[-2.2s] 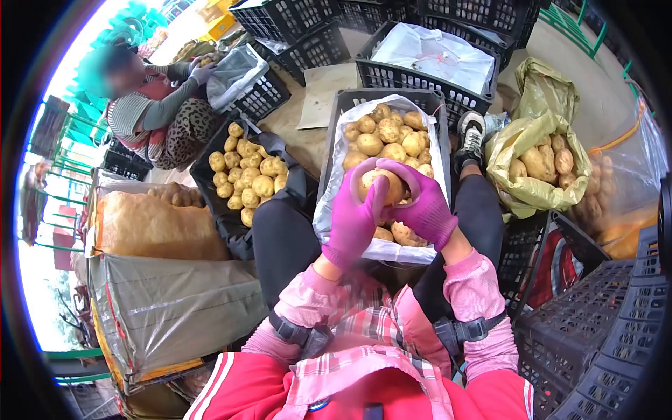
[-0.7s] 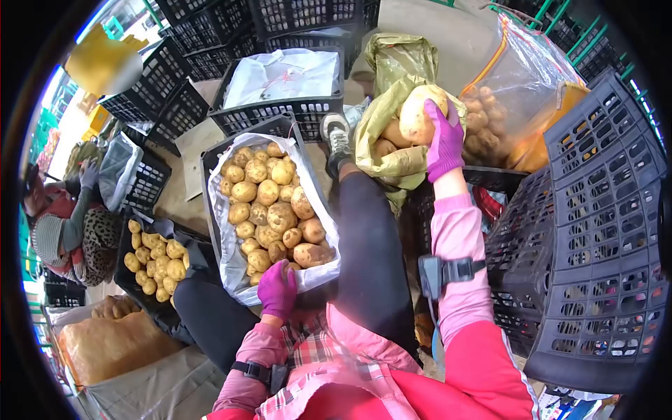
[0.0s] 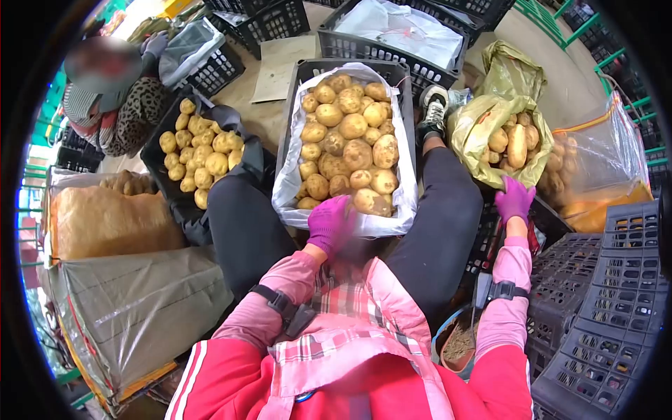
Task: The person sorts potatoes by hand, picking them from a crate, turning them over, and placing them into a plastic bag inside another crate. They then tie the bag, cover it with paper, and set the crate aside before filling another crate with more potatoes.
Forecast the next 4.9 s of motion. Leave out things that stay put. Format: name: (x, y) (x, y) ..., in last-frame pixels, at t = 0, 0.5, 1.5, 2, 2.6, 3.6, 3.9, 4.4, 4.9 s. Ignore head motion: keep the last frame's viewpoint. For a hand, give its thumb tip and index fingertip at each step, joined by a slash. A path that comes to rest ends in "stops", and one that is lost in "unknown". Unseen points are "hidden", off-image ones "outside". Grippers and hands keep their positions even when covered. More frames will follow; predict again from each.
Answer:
oval yellow potato: hidden (316, 182) (306, 147) (304, 147) (294, 140) (205, 185) stops
left hand: (352, 213)/(348, 201) (326, 184)/(305, 177) (304, 155)/(296, 131) (290, 147)/(295, 136) (287, 141)/(292, 127) (206, 193)/(199, 184) (259, 132)/(253, 116) (370, 151)/(343, 140) (342, 164)/(329, 128)
right hand: (499, 192)/(504, 177) (382, 141)/(385, 124) (316, 132)/(315, 131) (309, 130)/(308, 126) (296, 142)/(306, 113) (342, 130)/(339, 127) (376, 114)/(369, 109) (428, 119)/(418, 113) (375, 143)/(369, 133)

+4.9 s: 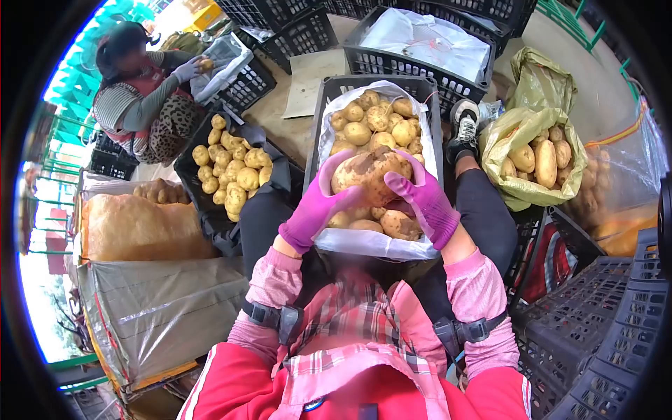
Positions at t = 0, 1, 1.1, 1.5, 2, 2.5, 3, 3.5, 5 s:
large dirt-speckled potato: (371, 176) (366, 188) (363, 189) (351, 183) (359, 188) (368, 192) (365, 194) (386, 167) hidden
yellow-green sack of potatoes: (533, 157) (533, 157) (533, 157) (533, 157) (533, 157) (533, 157) (533, 157) (533, 157) (521, 141)
left hand: (360, 191)/(349, 153) (362, 196)/(346, 169) (355, 196)/(339, 171) (317, 171)/(307, 156) (357, 188)/(328, 155) (355, 185)/(347, 162) (342, 183)/(352, 174) (349, 169)/(353, 155) (352, 194)/(351, 185)
right hand: (391, 171)/(390, 158) (369, 174)/(380, 160) (372, 171)/(379, 161) (369, 166)/(374, 155) (386, 158)/(384, 152) (380, 171)/(384, 160) (393, 159)/(378, 167) (402, 153)/(403, 138) (544, 84)/(543, 80)

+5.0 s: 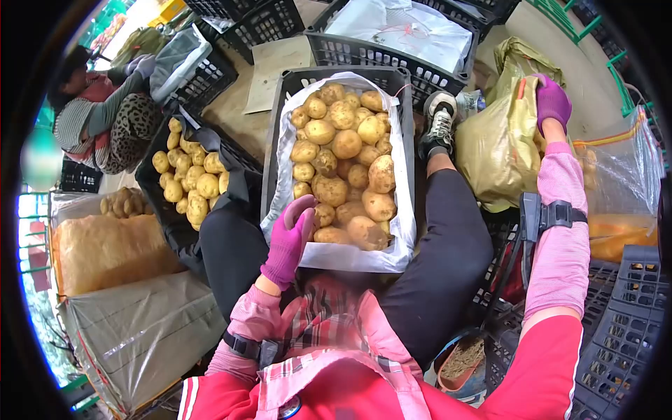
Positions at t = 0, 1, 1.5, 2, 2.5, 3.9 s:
yellow-green sack of potatoes: (504, 142) (515, 155) stops
smooth oblong yellow potato: (346, 144) (336, 146) (286, 206) (293, 212) (283, 201) (307, 249)
left hand: (311, 211)/(311, 199) (285, 206)/(286, 194) (269, 205)/(284, 186) (281, 204)/(284, 185) (255, 187)/(289, 184) (288, 230)/(302, 207)
right hand: (535, 82)/(534, 77) (343, 159)/(336, 131) (285, 214)/(300, 177) (296, 212)/(314, 185) (285, 228)/(298, 179) (318, 189)/(321, 192)

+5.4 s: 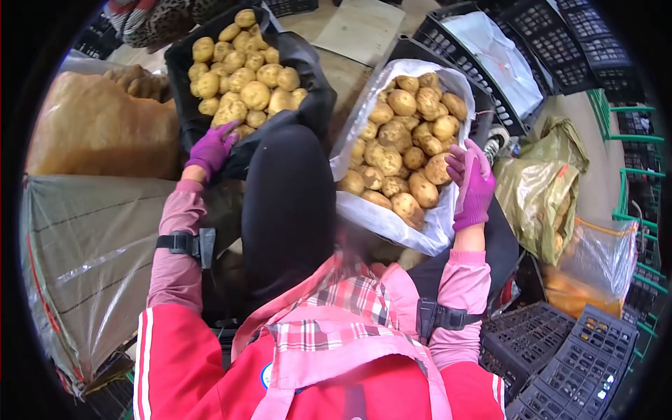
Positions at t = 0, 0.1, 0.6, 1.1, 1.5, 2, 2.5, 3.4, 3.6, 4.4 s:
large brown-patched potato: (407, 209) (407, 209) (408, 208) (411, 193) (403, 186) (398, 182) (394, 184) (404, 170) (415, 170) (415, 169)
left hand: (235, 136)/(236, 121) (241, 133)/(237, 119) (390, 161)/(395, 147) (405, 178)/(398, 154) (402, 164)/(393, 160) (392, 155)/(388, 151) (393, 160)/(391, 150) (395, 151)/(392, 143) (394, 147)/(398, 142) (409, 181)/(406, 135)
right hand: (468, 151)/(465, 142) (458, 165)/(456, 155) (400, 217)/(415, 196) (406, 207)/(418, 177) (408, 174)/(403, 160) (408, 169)/(407, 157) (410, 169)/(407, 158) (426, 159)/(419, 147) (447, 167)/(439, 148) (432, 161)/(435, 146)

